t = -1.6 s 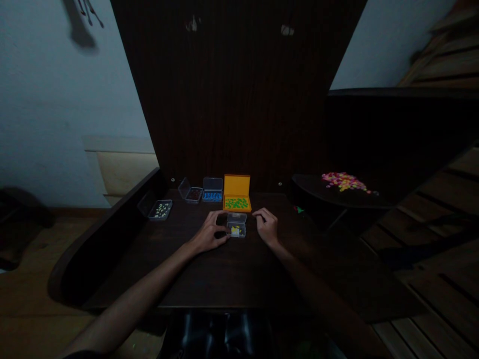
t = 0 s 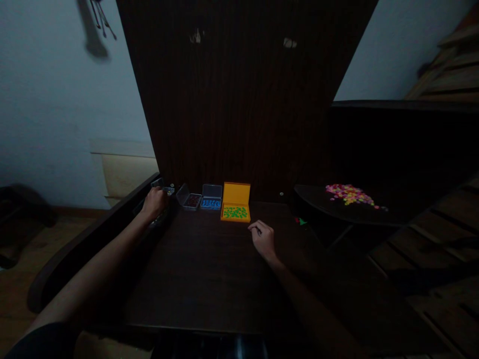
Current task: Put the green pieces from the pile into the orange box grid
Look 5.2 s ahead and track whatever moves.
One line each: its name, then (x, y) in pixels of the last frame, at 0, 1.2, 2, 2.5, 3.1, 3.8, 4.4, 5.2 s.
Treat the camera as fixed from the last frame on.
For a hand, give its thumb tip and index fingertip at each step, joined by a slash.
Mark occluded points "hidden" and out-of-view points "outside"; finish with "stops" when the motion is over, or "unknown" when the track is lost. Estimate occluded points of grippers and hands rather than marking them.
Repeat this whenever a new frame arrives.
left hand: (167, 197)/(165, 200) (168, 194)/(167, 193) (221, 221)/(219, 209) (222, 222)/(224, 216) (220, 224)/(225, 215) (221, 225)/(225, 217) (228, 222)/(220, 201) (227, 221)/(222, 199)
right hand: (254, 228)/(249, 232) (253, 228)/(248, 234) (256, 218)/(253, 215) (254, 212)/(251, 210) (251, 199)/(249, 198) (250, 198)/(248, 198) (250, 200)/(250, 201) (252, 201)/(251, 201)

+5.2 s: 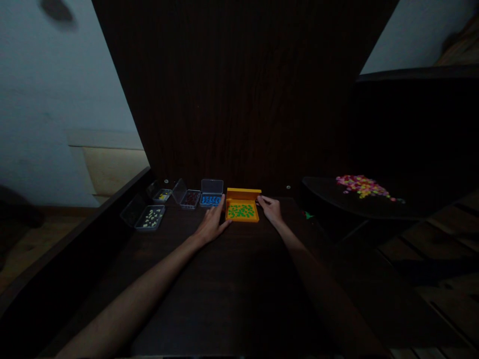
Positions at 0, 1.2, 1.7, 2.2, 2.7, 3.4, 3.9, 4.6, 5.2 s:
orange box of green pieces: (242, 209) (242, 210) (242, 209) (246, 208) (256, 202) stops
clear box of blue pieces: (211, 199) (211, 199) (211, 199) (211, 199) (211, 200) (216, 202) (222, 209) (224, 214) (229, 221)
left hand: (230, 220)/(224, 196) (229, 221)/(229, 212) (229, 221)/(229, 210) (228, 220)/(230, 209) (224, 218)/(224, 211) (225, 219)/(227, 211) (228, 229)/(233, 221) (224, 225)/(206, 189) (227, 232)/(219, 197)
right hand: (257, 197)/(255, 197) (258, 212)/(254, 206) (245, 221)/(247, 204) (250, 218)/(253, 207) (259, 210)/(262, 201) (259, 210)/(261, 199) (257, 211)/(264, 194) (262, 208)/(263, 193) (237, 233)/(244, 203)

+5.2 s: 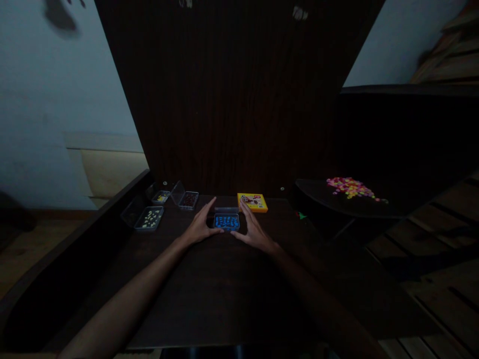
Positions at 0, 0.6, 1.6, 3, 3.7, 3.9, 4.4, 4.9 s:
clear box of blue pieces: (226, 221) (227, 223) (230, 224) (232, 222) (232, 221) (234, 220) (234, 215) (250, 201)
left hand: (223, 231)/(216, 198) (225, 234)/(229, 220) (221, 234)/(231, 222) (221, 231)/(231, 218) (221, 230)/(231, 218) (221, 230)/(231, 218) (219, 224)/(221, 203) (196, 212)/(194, 205)
right hand: (233, 233)/(240, 203) (233, 234)/(228, 219) (238, 234)/(228, 222) (238, 229)/(231, 216) (238, 229)/(231, 217) (236, 231)/(231, 215) (239, 223)/(239, 208) (255, 207)/(255, 198)

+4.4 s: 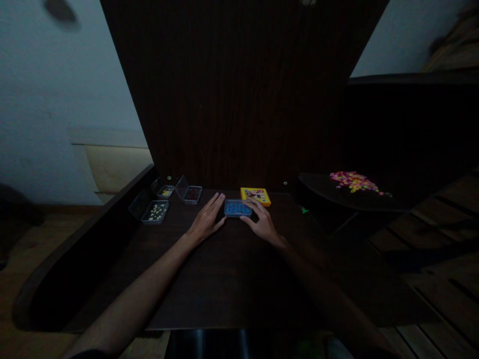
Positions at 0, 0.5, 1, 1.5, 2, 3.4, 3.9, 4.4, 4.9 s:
clear box of blue pieces: (238, 207) (254, 194) stops
clear box of dark red pieces: (192, 194) (191, 194) (194, 195) (203, 197) (215, 204) (230, 214) (233, 211) (236, 210) (238, 210)
left hand: (222, 217)/(225, 197) (200, 206)/(197, 199) (199, 206)/(197, 203) (204, 206)/(200, 207) (211, 212)/(207, 214) (224, 225)/(220, 196) (227, 219)/(229, 204) (229, 220)/(233, 206) (228, 222)/(235, 208)
right hand: (242, 216)/(242, 202) (258, 201)/(258, 192) (259, 196)/(260, 189) (259, 195)/(263, 185) (258, 195)/(263, 188) (237, 226)/(243, 197) (242, 218)/(240, 205) (241, 220)/(237, 207) (242, 220)/(236, 209)

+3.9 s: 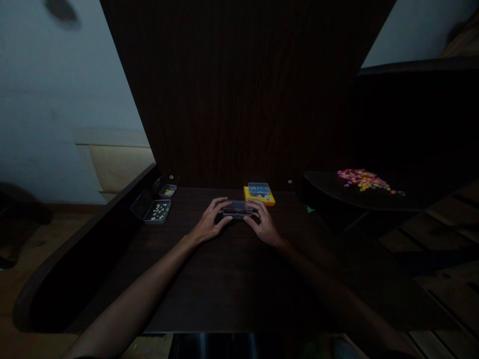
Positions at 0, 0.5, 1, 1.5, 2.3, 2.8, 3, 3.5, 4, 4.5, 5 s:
clear box of dark red pieces: (237, 210) (240, 210) (242, 210) (241, 210) (239, 209) (258, 187) stops
clear box of white beads: (158, 211) (158, 211) (158, 211) (158, 211) (158, 211) (158, 211) (158, 211) (156, 211) (170, 211) (198, 210) (217, 210)
left hand: (231, 218)/(232, 203) (233, 219)/(237, 205) (232, 222)/(239, 208) (232, 222)/(239, 209) (233, 222)/(233, 200) (201, 205)/(200, 199) (191, 203)/(189, 197) (178, 203)/(178, 200) (188, 209)/(192, 203) (210, 219)/(219, 212) (222, 224)/(232, 225)
right hand: (246, 218)/(244, 205) (245, 220)/(241, 207) (246, 220)/(240, 209) (245, 220)/(239, 209) (245, 218)/(240, 206) (263, 193)/(261, 186) (263, 191)/(261, 184) (265, 190)/(262, 184) (263, 191)/(261, 183) (264, 192)/(261, 183) (268, 195)/(265, 181)

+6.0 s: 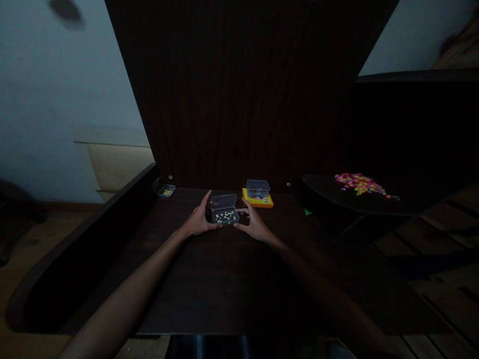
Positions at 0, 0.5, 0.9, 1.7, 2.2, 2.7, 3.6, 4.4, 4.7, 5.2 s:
clear box of white beads: (225, 215) (234, 214) (236, 214) (238, 212) (239, 212) (239, 212) (239, 213) (259, 183) stops
left hand: (221, 225)/(211, 190) (228, 224)/(227, 205) (228, 221)/(230, 202) (228, 221)/(234, 209) (228, 221)/(235, 210) (229, 223)/(235, 209) (227, 224)/(235, 211) (196, 205)/(194, 193) (180, 202)/(177, 191) (174, 202)/(171, 194)
right hand: (235, 225)/(241, 198) (237, 225)/(243, 198) (238, 223)/(238, 207) (241, 220)/(235, 209) (241, 220)/(235, 211) (241, 221)/(235, 211) (241, 221)/(234, 212) (264, 191)/(262, 183) stops

